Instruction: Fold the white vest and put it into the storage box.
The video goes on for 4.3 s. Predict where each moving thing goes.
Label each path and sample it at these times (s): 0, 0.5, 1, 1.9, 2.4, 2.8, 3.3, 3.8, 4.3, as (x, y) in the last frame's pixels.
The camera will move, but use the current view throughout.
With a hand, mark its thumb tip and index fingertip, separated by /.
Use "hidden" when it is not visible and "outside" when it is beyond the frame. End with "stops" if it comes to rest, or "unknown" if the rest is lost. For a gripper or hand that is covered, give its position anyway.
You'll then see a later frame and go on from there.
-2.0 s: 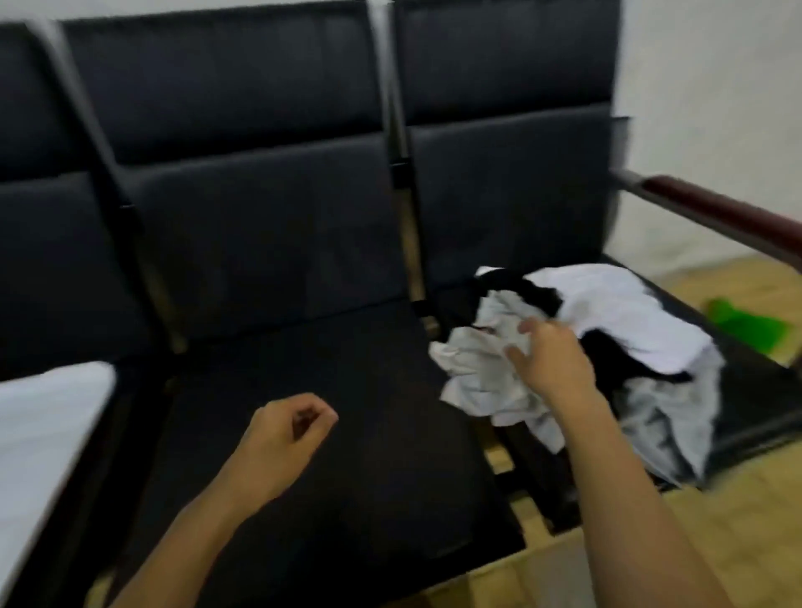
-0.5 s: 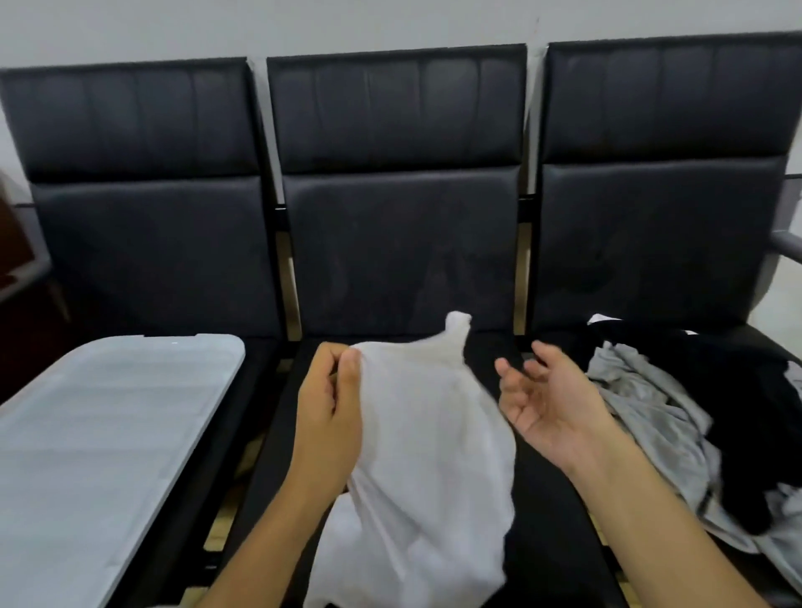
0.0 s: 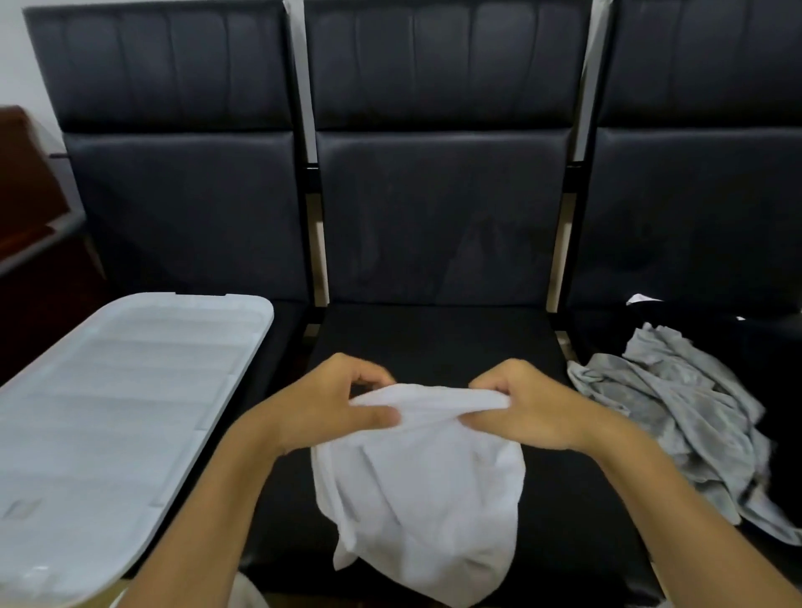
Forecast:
white vest: (424, 483) (419, 441) (432, 298) (464, 477) (505, 491) (543, 490) (534, 472) (532, 474) (550, 458)
left hand: (401, 412)/(410, 406) (315, 334)/(341, 340) (267, 128)/(295, 132) (345, 477)/(320, 484) (635, 445)/(641, 407) (637, 397)/(624, 390) (664, 398)/(666, 385) (718, 377)/(720, 383) (708, 322)/(708, 327)
right hand: (460, 418)/(489, 433) (495, 398)/(482, 400) (611, 209)/(618, 225) (579, 523)/(608, 536) (701, 457)/(714, 459) (772, 413)/(780, 452) (772, 391)/(770, 400) (764, 368)/(745, 389) (717, 433)/(684, 448)

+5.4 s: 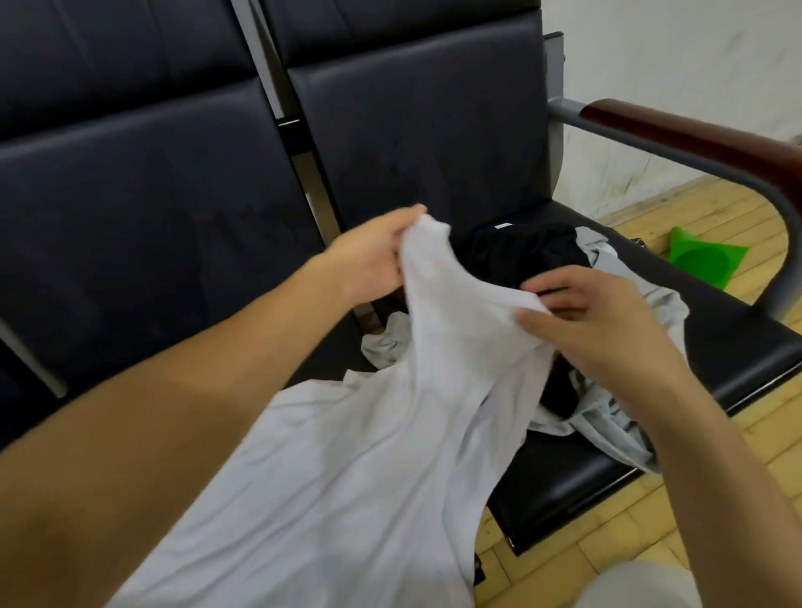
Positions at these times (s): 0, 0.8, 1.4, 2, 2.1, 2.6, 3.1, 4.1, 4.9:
white vest: (370, 470) (315, 529) (162, 512) hidden hidden hidden outside (191, 513) (261, 498)
left hand: (430, 215)/(438, 219) (370, 407)/(376, 402) (74, 334)/(95, 344) unknown
right hand: (514, 313)/(517, 291) (418, 547)/(422, 456) (321, 455)/(316, 402) unknown

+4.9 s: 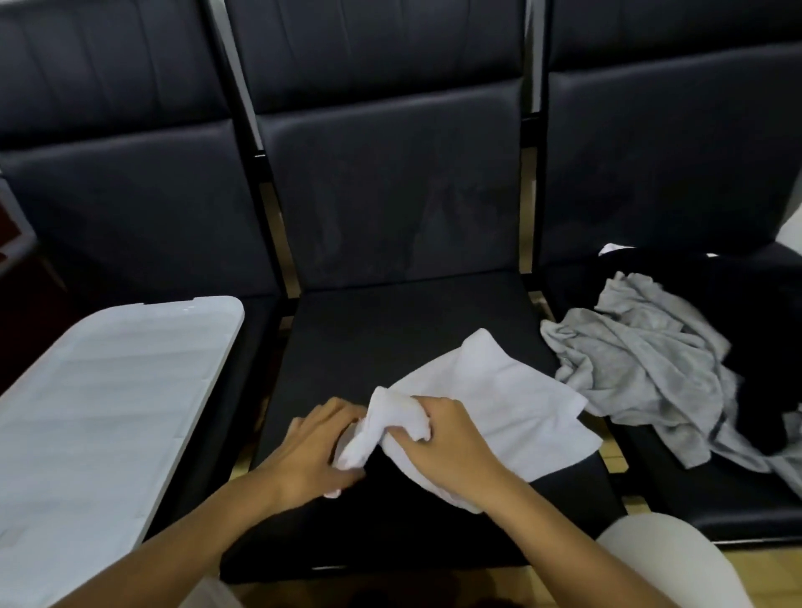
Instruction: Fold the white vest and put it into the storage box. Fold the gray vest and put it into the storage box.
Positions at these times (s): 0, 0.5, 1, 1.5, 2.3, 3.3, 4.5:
white vest: (489, 407) (502, 415) (397, 407) outside outside hidden hidden
gray vest: (645, 364) (645, 364) (645, 364) (645, 364) (645, 364) (645, 364) (429, 411)
left hand: (365, 473)/(373, 431) (496, 361)/(454, 323) (375, 392)/(379, 364) outside outside (511, 392)/(518, 388) (333, 343)/(335, 338)
right hand: (390, 421)/(385, 431) (577, 395)/(585, 388) (456, 383)/(477, 392) outside outside (661, 376)/(716, 332) (481, 279)/(492, 316)

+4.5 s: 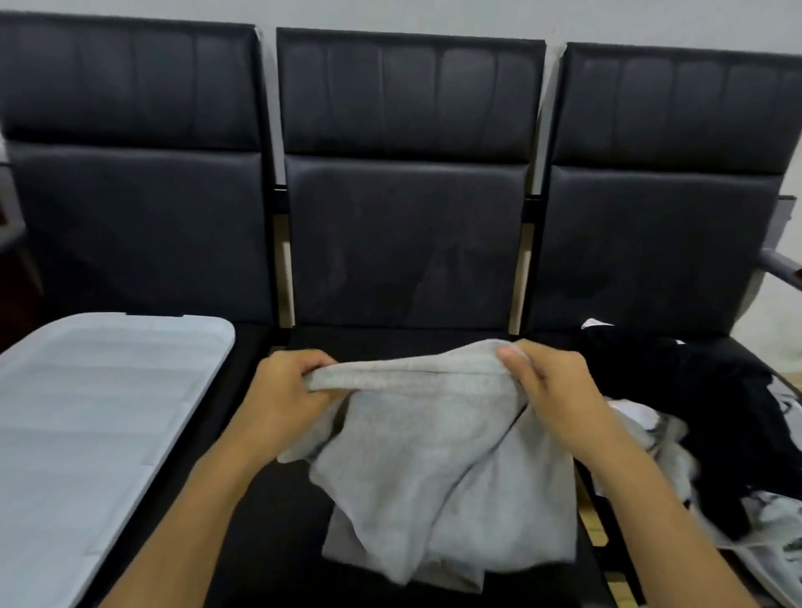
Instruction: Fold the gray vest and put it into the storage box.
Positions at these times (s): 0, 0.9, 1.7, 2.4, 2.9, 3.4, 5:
gray vest: (439, 464) (424, 440) (356, 497) (382, 482) (434, 499) (422, 308) (408, 395)
left hand: (349, 383)/(354, 379) (169, 377)/(173, 375) (390, 383)/(417, 395) (242, 371)/(267, 369) (207, 440)/(216, 432) (150, 255)/(160, 247) (525, 476)/(496, 481)
right hand: (504, 340)/(506, 376) (549, 339)/(537, 351) (393, 457)/(359, 401) (517, 378)/(535, 387) (589, 404)/(588, 448) (694, 211)/(658, 220) (542, 391)/(552, 403)

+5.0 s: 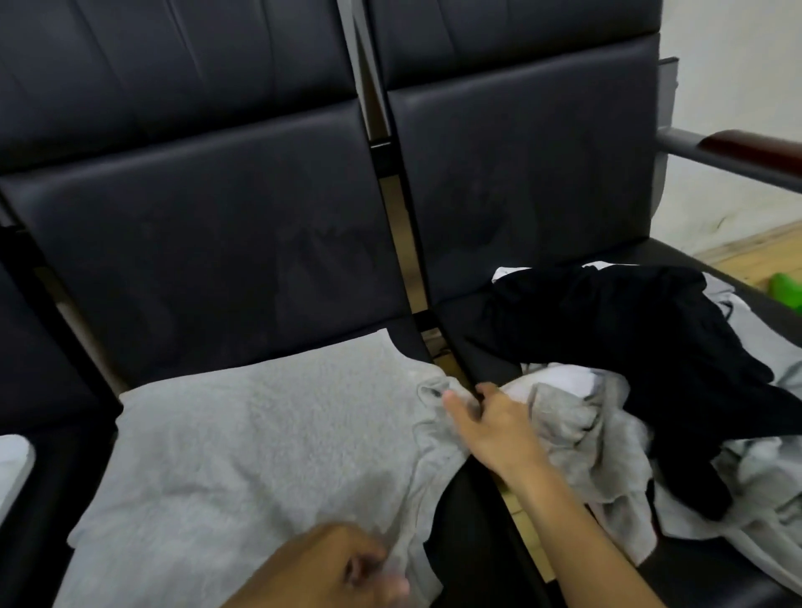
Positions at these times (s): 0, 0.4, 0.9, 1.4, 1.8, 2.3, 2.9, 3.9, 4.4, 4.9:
gray vest: (269, 470) (287, 448) (400, 467) (423, 439) (362, 453) (327, 482) (257, 485) hidden (300, 550) (251, 523)
left hand: (424, 566)/(401, 567) (454, 357)/(453, 361) (473, 374)/(456, 371) (503, 305)/(484, 294) (360, 261)/(341, 319) (392, 375)/(410, 383) (118, 314)/(143, 323) unknown
right hand: (449, 394)/(471, 398) (520, 385)/(530, 391) (568, 378)/(577, 411) (611, 345)/(618, 379) (447, 418)/(448, 445) (422, 524)/(435, 469) (451, 403)/(420, 404) unknown

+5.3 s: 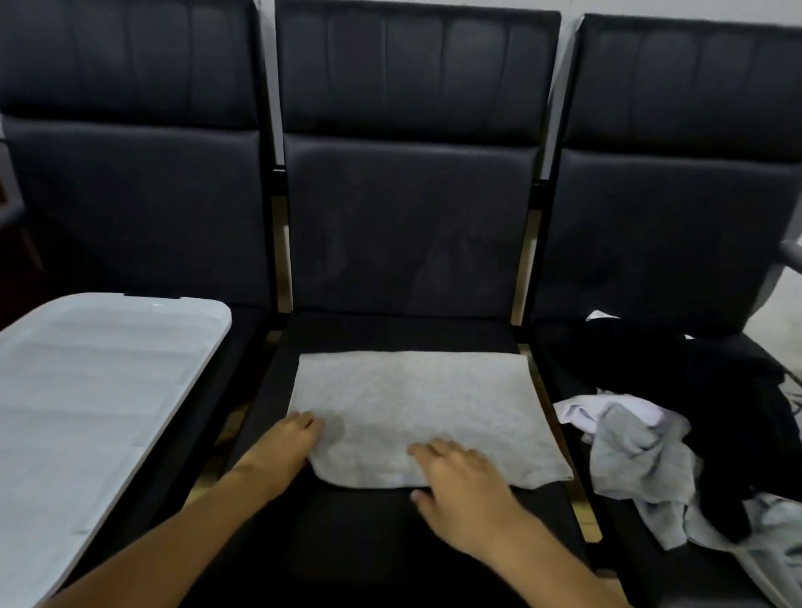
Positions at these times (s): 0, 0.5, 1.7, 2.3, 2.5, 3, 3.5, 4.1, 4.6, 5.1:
gray vest: (420, 414) (457, 450) (270, 431) hidden outside outside hidden hidden hidden hidden
gray vest: (767, 539) (767, 539) (767, 539) (767, 539) (767, 539) (767, 539) (767, 539) outside (766, 323) (417, 455)
crumpled gray garment: (642, 464) (642, 464) (642, 464) (642, 464) (642, 464) (642, 464) (642, 464) (642, 464) (637, 536) (579, 559)
black garment: (714, 395) (714, 395) (714, 395) (714, 395) (714, 395) (714, 395) (714, 395) (714, 395) (749, 477) (708, 501)
left hand: (302, 447)/(318, 434) (322, 537)/(333, 490) (216, 439)/(234, 406) unknown
right hand: (412, 483)/(406, 440) (376, 453)/(364, 472) (346, 415)/(360, 410) outside outside outside (605, 451)/(640, 422) (694, 444)/(711, 437) outside (525, 415)/(518, 383)

